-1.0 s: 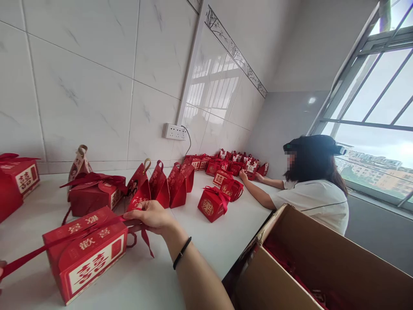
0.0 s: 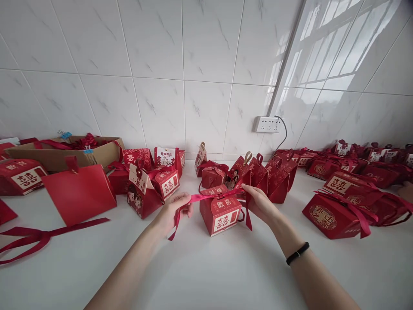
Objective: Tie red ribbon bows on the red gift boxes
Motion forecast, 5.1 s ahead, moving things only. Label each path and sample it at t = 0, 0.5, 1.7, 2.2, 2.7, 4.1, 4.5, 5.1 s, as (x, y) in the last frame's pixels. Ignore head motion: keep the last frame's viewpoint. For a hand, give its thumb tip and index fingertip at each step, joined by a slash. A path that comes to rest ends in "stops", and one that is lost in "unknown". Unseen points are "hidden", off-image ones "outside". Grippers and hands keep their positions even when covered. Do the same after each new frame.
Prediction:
red gift box with double happiness label: (220, 211) (221, 212) (219, 208) (220, 207) (222, 208) (223, 245) (223, 245) (223, 240)
red satin ribbon: (218, 195) (219, 196) (216, 191) (217, 191) (219, 193) (225, 226) (229, 229) (228, 228)
right hand: (240, 184)/(237, 191) (240, 185)/(242, 193) (240, 181)/(238, 188) (238, 182)/(239, 190) (238, 185)/(239, 194) (253, 216)/(261, 220) unknown

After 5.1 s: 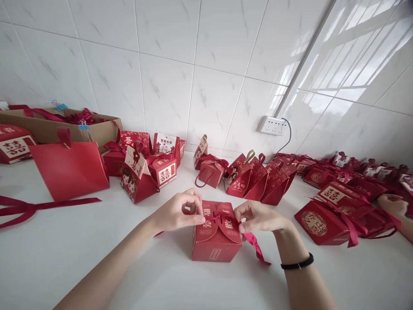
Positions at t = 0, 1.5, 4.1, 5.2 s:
red gift box with double happiness label: (216, 232) (213, 232) (237, 205) (210, 221)
red satin ribbon: (223, 221) (221, 220) (253, 222) (219, 214)
left hand: (207, 218)/(200, 218) (200, 219)/(185, 217) unknown
right hand: (237, 230)/(244, 227) (240, 226)/(249, 223) (252, 234)/(250, 222) (239, 222)/(244, 215)

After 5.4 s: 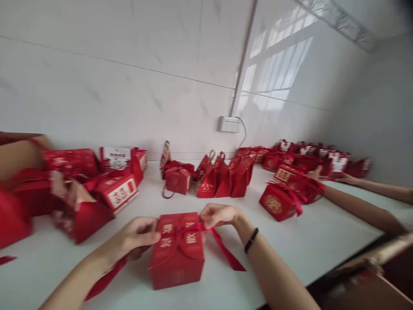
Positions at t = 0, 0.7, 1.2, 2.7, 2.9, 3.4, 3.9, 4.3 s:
red gift box with double happiness label: (178, 250) (179, 260) (177, 259) (187, 241) (189, 241) (189, 245) (188, 251) (187, 243)
red satin ribbon: (190, 229) (188, 236) (187, 234) (180, 216) (180, 214) (176, 223) (184, 216) (179, 213)
right hand: (206, 230)/(212, 224) (203, 235)/(212, 231) (203, 237)/(209, 238) (187, 210)/(183, 211) (186, 209)/(181, 203) (182, 214)/(176, 214) (185, 217)/(180, 221) (184, 214)/(177, 219)

